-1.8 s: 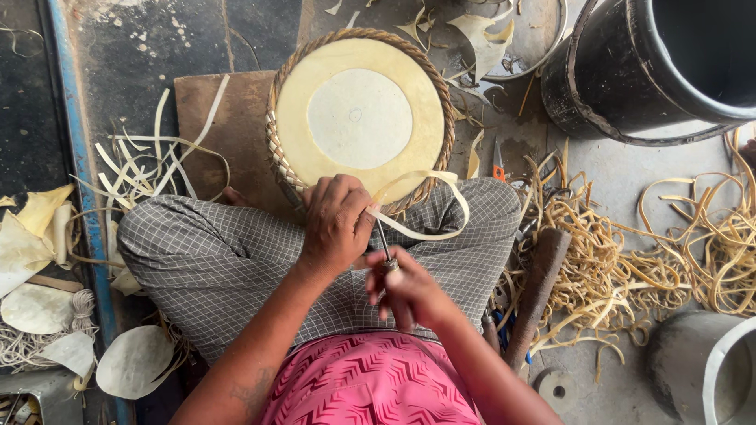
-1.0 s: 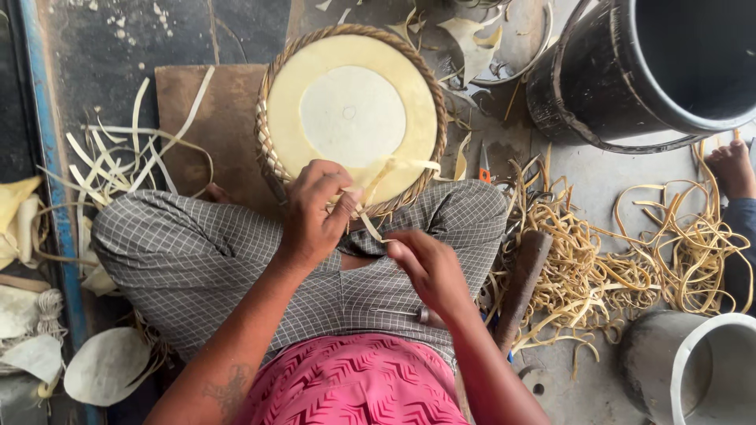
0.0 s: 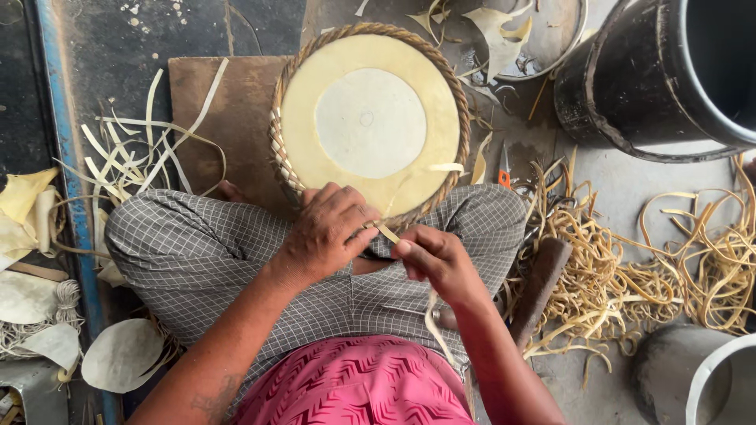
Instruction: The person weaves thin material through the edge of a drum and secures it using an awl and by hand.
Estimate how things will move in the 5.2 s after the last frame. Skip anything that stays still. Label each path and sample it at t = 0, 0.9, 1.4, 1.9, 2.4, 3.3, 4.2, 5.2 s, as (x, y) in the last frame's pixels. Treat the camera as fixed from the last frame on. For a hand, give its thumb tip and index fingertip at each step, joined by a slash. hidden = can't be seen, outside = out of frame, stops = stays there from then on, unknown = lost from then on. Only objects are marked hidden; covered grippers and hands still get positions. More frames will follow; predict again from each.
metal tabla drum with cream skin and braided rim: (369, 124) (363, 123) (359, 119) (362, 113) (360, 113) (364, 118) (385, 143) (373, 140)
awl with brown wooden handle: (443, 318) (447, 319) (456, 196) (434, 179) (455, 257) (414, 287) stops
thin pale rawhide strip: (430, 295) (432, 258) (418, 250) (424, 246) (410, 246) (447, 284) (447, 284) (435, 287)
thin pale rawhide strip: (419, 171) (419, 171) (419, 171) (419, 171) (419, 171) (426, 208) (399, 178) (367, 148)
left hand: (374, 234)/(375, 218) (372, 234)/(371, 217) (385, 229)/(374, 215) (383, 224)/(375, 213) (383, 228)/(369, 215) (403, 186)/(401, 176) (428, 275)/(418, 256) (359, 207)/(349, 211)
right hand: (400, 243)/(396, 255) (462, 340)/(456, 304) (516, 171)/(533, 152) (455, 170)/(473, 158) (453, 283)/(443, 243) (477, 243)/(487, 219) (418, 273)/(421, 260) (458, 271)/(465, 240)

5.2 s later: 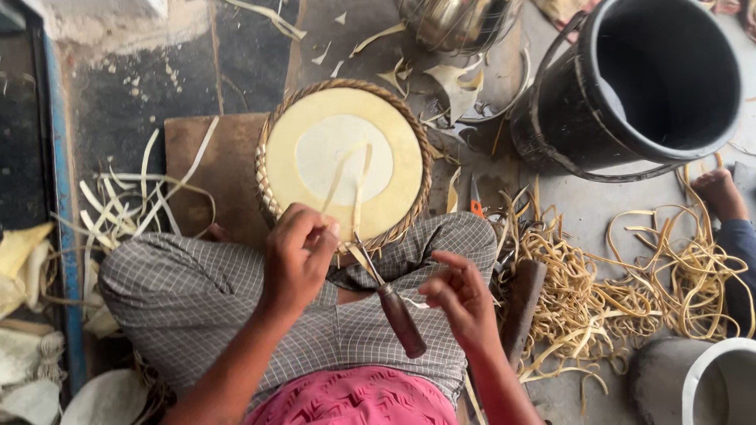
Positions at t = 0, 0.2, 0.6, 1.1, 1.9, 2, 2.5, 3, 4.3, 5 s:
metal tabla drum with cream skin and braided rim: (344, 168) (344, 162) (347, 156) (335, 150) (340, 152) (340, 151) (337, 149) (332, 148) (344, 153) (341, 157)
awl with brown wooden handle: (392, 305) (392, 305) (392, 305) (386, 297) (388, 299) (388, 299) (388, 299) (458, 311) (407, 326) (407, 326)
thin pale rawhide strip: (413, 302) (416, 301) (397, 261) (395, 239) (397, 226) (392, 224) (391, 227) (384, 254) (376, 296) (381, 277)
thin pale rawhide strip: (339, 175) (347, 174) (366, 183) (359, 183) (359, 183) (359, 183) (359, 183) hidden (357, 249) (352, 267)
left hand: (335, 228)/(326, 233) (341, 232)/(332, 232) (339, 229)/(331, 230) (348, 228)/(344, 229) (347, 231)/(344, 227) (347, 231)/(343, 227) (350, 232)/(346, 226) (352, 230)/(347, 226) (339, 252)/(344, 232) (340, 256)/(344, 242)
right hand: (434, 285)/(438, 256) (457, 310)/(443, 283) (419, 231)/(420, 230) (406, 287)/(382, 270) (376, 237)/(370, 221) (364, 230)/(359, 219) (369, 234)/(377, 225) (457, 340)/(453, 315) (372, 266)/(374, 280) (376, 296)/(379, 282)

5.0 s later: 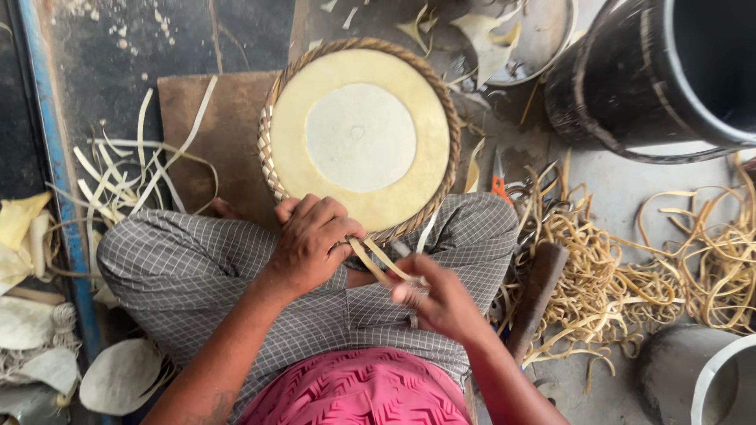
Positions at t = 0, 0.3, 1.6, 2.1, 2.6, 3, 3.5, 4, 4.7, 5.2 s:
metal tabla drum with cream skin and braided rim: (359, 139) (362, 140) (366, 120) (364, 115) (368, 114) (370, 136) (376, 156) stops
awl with brown wooden handle: (419, 321) (419, 321) (433, 197) (412, 188) (396, 185) (385, 233) (395, 246) stops
thin pale rawhide strip: (399, 272) (436, 201) (493, 30) (475, 36) outside (475, 189) (447, 269) (409, 123) (382, 123) (375, 117)
thin pale rawhide strip: (370, 264) hidden (496, 98) (490, 109) (492, 139) (493, 165) (499, 227) (482, 223) (459, 218) (462, 221)
left hand: (356, 247)/(361, 234) (363, 239)/(357, 233) (380, 97)/(378, 95) (378, 89)/(370, 94) (373, 88)/(361, 96) (390, 175)/(381, 165) (401, 206)/(392, 202) (394, 191)/(387, 183) (394, 193)/(387, 194) (387, 191)/(378, 195)
right hand: (394, 292)/(397, 275) (457, 205)/(443, 223) (433, 215)/(444, 172) (412, 204)/(423, 169) (411, 189)/(398, 161) (397, 262)/(407, 238) (467, 329)/(478, 338) (418, 198)/(421, 189) (427, 248)/(442, 230) (399, 257)/(418, 233)

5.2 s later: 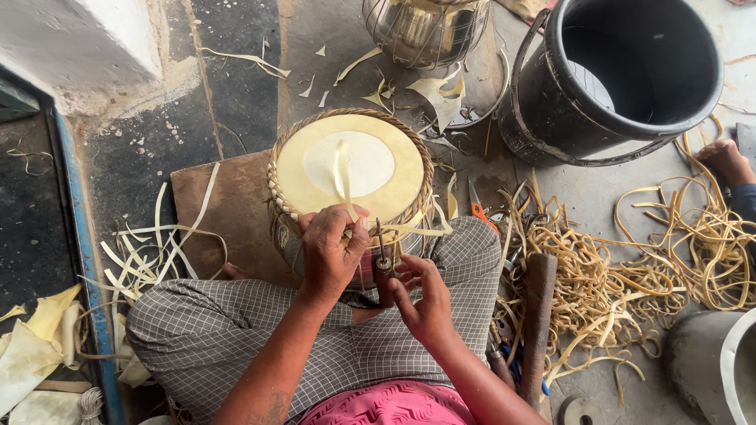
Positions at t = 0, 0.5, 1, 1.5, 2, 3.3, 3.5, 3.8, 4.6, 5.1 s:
metal tabla drum with cream skin and braided rim: (350, 192) (348, 191) (350, 186) (355, 181) (345, 185) (360, 177) (359, 179) (361, 172) (366, 162) (362, 161)
awl with brown wooden handle: (384, 270) (380, 273) (399, 251) (412, 303) (424, 350) (424, 350) (424, 350) (424, 350) (424, 350) (429, 355)
thin pale rawhide strip: (341, 165) (341, 162) (358, 170) (394, 198) (403, 245) (391, 232) (426, 280) (480, 264) (490, 255) (435, 251)
thin pale rawhide strip: (425, 231) (425, 234) (428, 219) (437, 205) (429, 232) (425, 227) (420, 208) (427, 223) (421, 208) (412, 193)
left hand: (364, 221)/(357, 226) (380, 225)/(371, 223) (379, 222)/(376, 207) (378, 211)/(371, 204) (373, 238)/(375, 222) (369, 231)/(371, 223) (366, 224)/(360, 220) (376, 231)/(365, 208) (372, 216)/(371, 203) (368, 200)/(361, 181)
right hand: (392, 282)/(404, 257) (376, 293)/(387, 257) (399, 282)/(400, 236) (429, 349)/(430, 330) (379, 249)/(383, 233) (388, 271)/(395, 269) (451, 313)/(458, 313) (384, 237)/(393, 227) (396, 246)/(411, 247) (428, 362)/(434, 324)

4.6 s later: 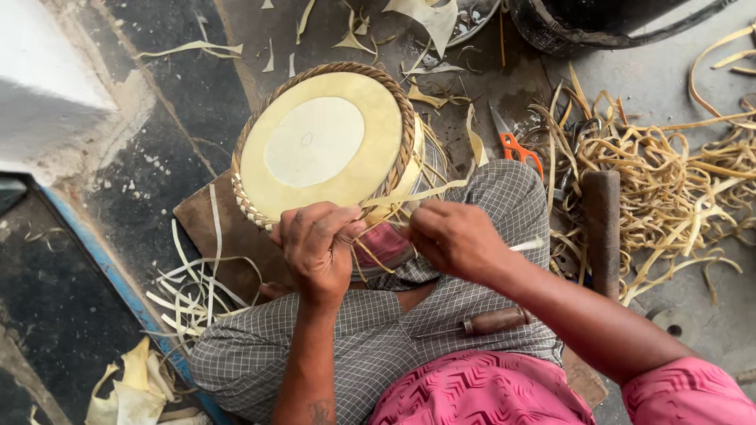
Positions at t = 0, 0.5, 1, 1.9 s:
awl with brown wooden handle: (482, 322) (479, 328) (470, 248) (480, 246)
thin pale rawhide strip: (514, 248) (443, 258) stops
thin pale rawhide strip: (419, 195) (405, 175) (340, 127) (357, 131)
left hand: (366, 221)/(358, 210) (358, 201)/(342, 182) (362, 183)/(349, 186) (373, 186)/(363, 188)
right hand: (409, 235)/(425, 231) (481, 329)/(479, 290) (473, 271)/(465, 218) (486, 272)/(468, 231)

